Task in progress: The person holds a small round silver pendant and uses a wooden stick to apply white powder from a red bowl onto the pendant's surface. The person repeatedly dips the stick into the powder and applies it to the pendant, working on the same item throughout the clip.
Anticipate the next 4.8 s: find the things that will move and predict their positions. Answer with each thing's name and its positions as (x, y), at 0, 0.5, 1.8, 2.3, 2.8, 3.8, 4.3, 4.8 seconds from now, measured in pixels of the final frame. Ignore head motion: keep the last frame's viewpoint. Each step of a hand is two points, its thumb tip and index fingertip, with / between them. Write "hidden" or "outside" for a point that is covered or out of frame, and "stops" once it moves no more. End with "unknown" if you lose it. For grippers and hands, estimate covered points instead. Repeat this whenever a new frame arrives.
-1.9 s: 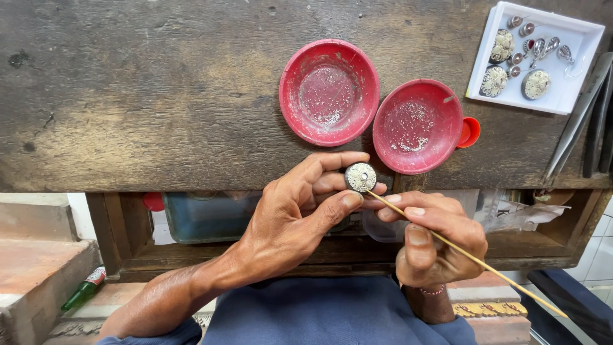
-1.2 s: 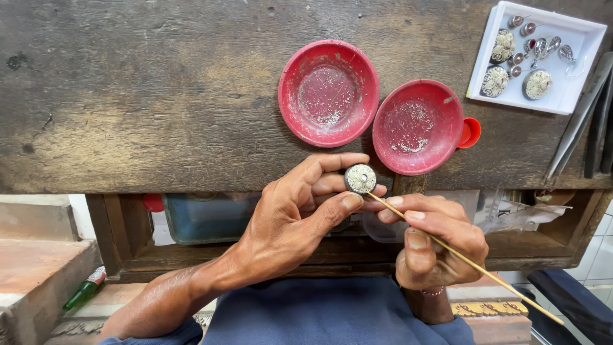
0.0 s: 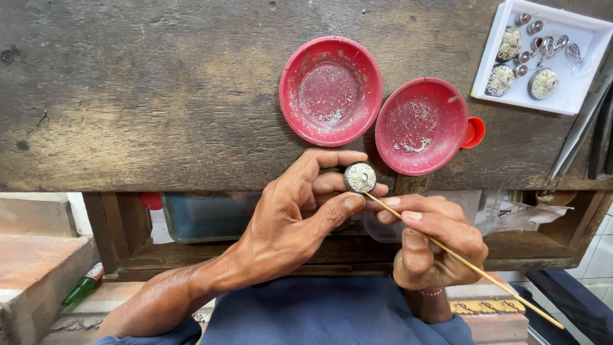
thin wooden stick: (465, 260) (470, 259) (546, 212) (503, 212) (471, 207) (491, 206) (496, 202) (508, 204)
right hand: (415, 228)/(412, 221) (424, 231)/(419, 219) (499, 173)/(504, 159) (494, 165)/(481, 151) (461, 159)/(446, 139) (470, 160)/(468, 148) (470, 176)/(469, 148) (483, 182)/(480, 144)

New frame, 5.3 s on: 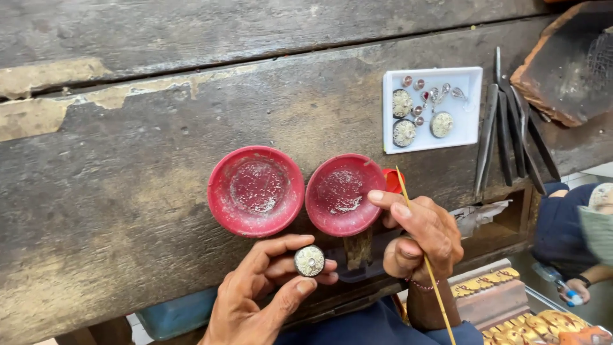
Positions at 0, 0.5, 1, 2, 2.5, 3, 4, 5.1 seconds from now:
thin wooden stick: (427, 263) (466, 255) (480, 249) (514, 245) (510, 243) (504, 242) (512, 237) (432, 307)
right hand: (409, 245)/(400, 212) (464, 260)/(439, 206) (462, 224)/(457, 197) (454, 211)/(440, 201) (443, 203)/(430, 192) (436, 200)/(426, 188) (464, 218)/(444, 207) (376, 285)/(367, 269)

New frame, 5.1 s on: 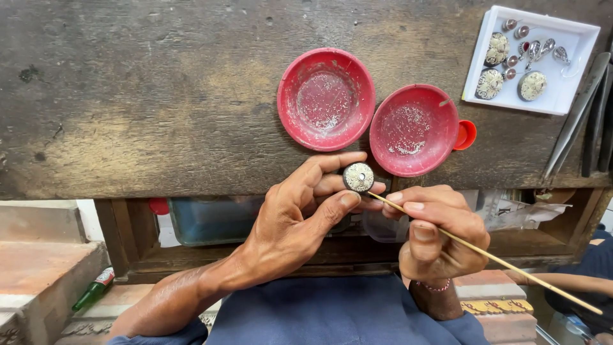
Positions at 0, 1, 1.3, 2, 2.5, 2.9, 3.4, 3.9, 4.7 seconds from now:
thin wooden stick: (484, 252) (477, 253) (478, 254) (473, 256) (469, 258) (465, 260) (460, 260) (468, 259) (466, 220)
right hand: (425, 220)/(414, 208) (417, 218)/(409, 208) (420, 220)/(412, 208) (412, 219)/(406, 209) (411, 220)/(407, 210) (411, 222)/(406, 212) (411, 223)/(407, 214) (419, 228)/(418, 218) (463, 166)/(446, 152)

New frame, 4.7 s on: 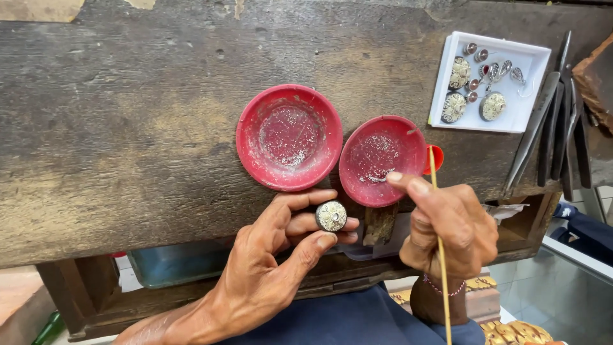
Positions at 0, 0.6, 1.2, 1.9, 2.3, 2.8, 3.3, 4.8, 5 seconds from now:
thin wooden stick: (442, 256) (452, 252) (430, 254) (457, 253) (457, 249) (429, 234) (468, 242) (507, 228) (507, 226)
right hand: (436, 197)/(419, 187) (435, 220)/(426, 193) (406, 230)/(404, 199) (445, 233)/(433, 198) (435, 228)/(431, 190) (406, 202)/(407, 159) (459, 244)/(441, 196) (452, 190)/(448, 186) (455, 189)/(450, 187)

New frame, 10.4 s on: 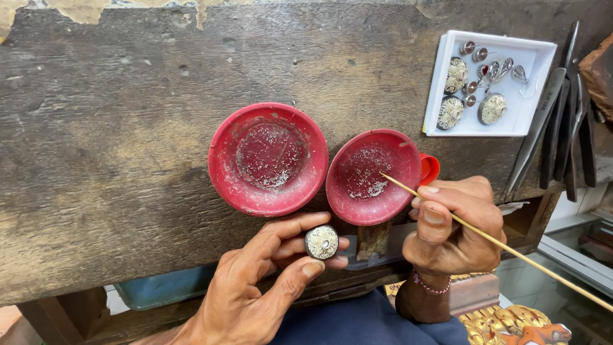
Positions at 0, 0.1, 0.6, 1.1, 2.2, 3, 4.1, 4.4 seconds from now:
thin wooden stick: (498, 243) (498, 243) (501, 246) (501, 247) (466, 328) (443, 315) stops
right hand: (435, 204)/(431, 196) (435, 204)/(429, 196) (436, 205)/(431, 198) (436, 205)/(429, 198) (404, 294)/(401, 270) (386, 283)/(382, 261) stops

